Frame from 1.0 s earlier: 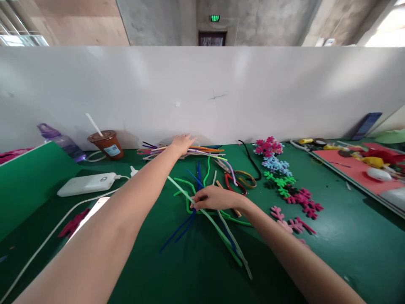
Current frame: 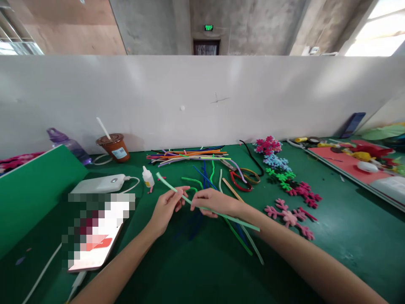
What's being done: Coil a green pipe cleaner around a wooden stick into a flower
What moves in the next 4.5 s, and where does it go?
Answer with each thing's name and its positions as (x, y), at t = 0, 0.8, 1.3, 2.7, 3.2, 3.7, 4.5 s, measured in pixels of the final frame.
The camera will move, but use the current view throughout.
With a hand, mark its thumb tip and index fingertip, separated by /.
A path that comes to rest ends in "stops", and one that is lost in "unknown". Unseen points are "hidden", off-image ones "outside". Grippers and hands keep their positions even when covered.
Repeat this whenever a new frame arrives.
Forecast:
mint green pipe cleaner: (206, 208) (205, 254) (217, 238) (216, 234) (210, 229) (203, 257) (229, 217)
wooden stick: (234, 192) (234, 192) (233, 182) (230, 184) (217, 189) (204, 209) (192, 205)
pale whitish-green pipe cleaner: (237, 218) (237, 218) (237, 218) (233, 191) stops
left hand: (183, 190)/(188, 191) (188, 211)/(191, 220) (196, 222)/(202, 227) (196, 219)/(202, 223) (192, 210)/(196, 214) (201, 220)/(204, 235) (199, 208)/(199, 199)
right hand: (193, 205)/(193, 212) (233, 187)/(235, 186) (232, 186)/(231, 186) (224, 185)/(234, 190) (220, 192)/(220, 189) (201, 202)/(190, 203) (232, 170)/(228, 172)

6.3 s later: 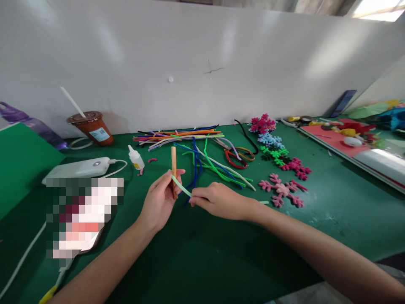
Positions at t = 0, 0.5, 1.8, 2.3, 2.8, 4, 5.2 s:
mint green pipe cleaner: (206, 201) (203, 204) (204, 205) (204, 205) (204, 205) (251, 174) (227, 163)
wooden stick: (175, 171) (177, 172) (177, 172) (176, 173) (165, 165) stops
bright green pipe cleaner: (213, 166) (213, 166) (213, 166) (213, 166) (213, 166) (213, 166) (210, 111)
blue pipe cleaner: (214, 170) (214, 170) (214, 170) (214, 170) (214, 170) (214, 170) (236, 90)
left hand: (173, 171)/(184, 171) (175, 172)/(185, 173) (177, 172)/(185, 173) (175, 172)/(184, 172) (164, 166)/(174, 164) stops
right hand: (192, 200)/(193, 207) (189, 207)/(194, 208) (188, 207)/(195, 208) (188, 206)/(195, 207) (188, 206)/(194, 207) (213, 167)/(213, 160) (235, 133)/(229, 130)

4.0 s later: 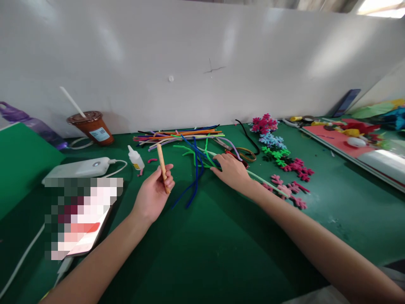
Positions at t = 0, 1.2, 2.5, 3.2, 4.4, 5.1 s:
mint green pipe cleaner: (252, 175) (241, 172) stops
wooden stick: (163, 168) (166, 169) (167, 169) (167, 169) (148, 167) (160, 169)
bright green pipe cleaner: (212, 163) (211, 112) (212, 124) (212, 125) (212, 164) (195, 172)
blue pipe cleaner: (212, 167) (238, 89) (222, 112) (222, 114) (197, 176) (197, 176)
left hand: (163, 169)/(171, 166) (166, 169)/(174, 167) (167, 169)/(177, 167) (167, 169)/(177, 167) (151, 167)/(155, 166) (146, 163)/(171, 164)
right hand: (213, 167)/(213, 161) (236, 134)/(230, 131) (231, 142)/(224, 140) (231, 142)/(224, 141) (217, 167)/(218, 174) (223, 166)/(224, 175)

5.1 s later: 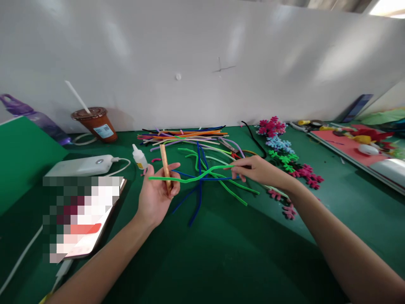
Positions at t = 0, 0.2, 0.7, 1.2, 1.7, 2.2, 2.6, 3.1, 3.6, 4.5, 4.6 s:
wooden stick: (166, 170) (165, 168) (181, 172) (185, 173) (186, 172) (196, 175) (195, 174) (195, 174) (196, 178) (215, 213) (214, 213)
bright green pipe cleaner: (202, 175) (206, 172) (213, 185) (212, 176) (212, 176) (212, 190) (207, 186) (206, 184) (204, 188) (210, 201) (208, 203)
left hand: (152, 164)/(178, 165) (163, 166)/(179, 165) (194, 185)/(195, 174) (187, 180)/(195, 170) (188, 179)/(195, 171) (192, 184)/(201, 178) (192, 183)/(200, 175) (192, 183)/(201, 176) (189, 182)/(200, 183) (212, 215)/(208, 204) (213, 215)/(209, 210)
right hand: (232, 170)/(232, 179) (234, 167)/(236, 177) (216, 187)/(209, 181) (214, 179)/(216, 186) (216, 179)/(215, 185) (210, 195)/(210, 197) (208, 189)/(212, 199) (209, 188)/(215, 200) (208, 191)/(208, 199) (214, 197)/(218, 196) (213, 199)/(221, 199)

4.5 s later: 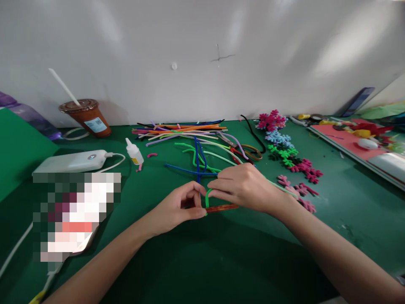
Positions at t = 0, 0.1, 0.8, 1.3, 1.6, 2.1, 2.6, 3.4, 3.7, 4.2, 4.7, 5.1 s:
wooden stick: (212, 209) (212, 209) (197, 179) (205, 197) (211, 219) (204, 188) (198, 183) (200, 189) (199, 180) (199, 181) (211, 208) (202, 185)
bright green pipe cleaner: (208, 197) (205, 199) (199, 191) (197, 202) (205, 219) (201, 192) (195, 189) (200, 189) (196, 184) (196, 184) (207, 208) (200, 188)
blue pipe cleaner: (206, 174) (206, 174) (206, 174) (206, 174) (206, 174) (206, 174) (206, 174) (236, 169) (239, 175) (207, 181) stops
left hand: (209, 211)/(205, 200) (210, 211)/(206, 206) (191, 183)/(189, 184) (195, 201)/(192, 201) (206, 219)/(202, 218) (201, 192)/(202, 190) (192, 189)/(193, 186) (199, 189)/(200, 187) (194, 183)/(198, 179) (193, 184)/(195, 185) (207, 207)/(205, 210) (198, 188)/(203, 184)
right hand: (211, 193)/(215, 192) (210, 195)/(218, 195) (205, 198)/(210, 200) (205, 197)/(201, 201) (206, 203)/(210, 204) (208, 195)/(212, 201) (201, 192)/(198, 196) (212, 190)/(212, 195) (207, 190)/(205, 190) (202, 190)/(202, 199) (210, 194)/(214, 199) (206, 192)/(208, 196)

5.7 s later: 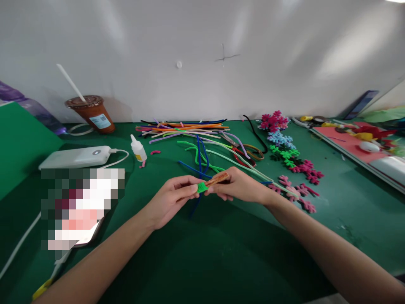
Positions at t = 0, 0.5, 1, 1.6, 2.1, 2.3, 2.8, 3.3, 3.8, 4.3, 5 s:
wooden stick: (207, 183) (214, 208) (206, 188) (203, 181) (213, 201) (210, 195) (201, 176) (204, 192) (209, 198) (200, 185) (203, 183)
bright green pipe cleaner: (202, 187) (210, 208) (205, 189) (200, 184) (209, 202) (207, 195) (198, 178) (203, 193) (207, 199) (200, 185) (202, 184)
left hand: (200, 187)/(205, 187) (209, 208)/(210, 209) (204, 188)/(208, 185) (197, 183)/(203, 183) (208, 201)/(209, 204) (207, 195)/(209, 196) (195, 179)/(199, 172) (199, 193)/(205, 192) (206, 198)/(209, 200) (197, 185)/(202, 184) (200, 184)/(204, 181)
right hand: (207, 192)/(206, 196) (215, 196)/(215, 201) (217, 186)/(217, 192) (207, 185)/(212, 195) (215, 188)/(216, 194) (216, 185)/(216, 190) (209, 179)/(209, 186) (210, 198)/(213, 199) (216, 191)/(218, 196) (214, 186)/(217, 192) (209, 185)/(207, 182)

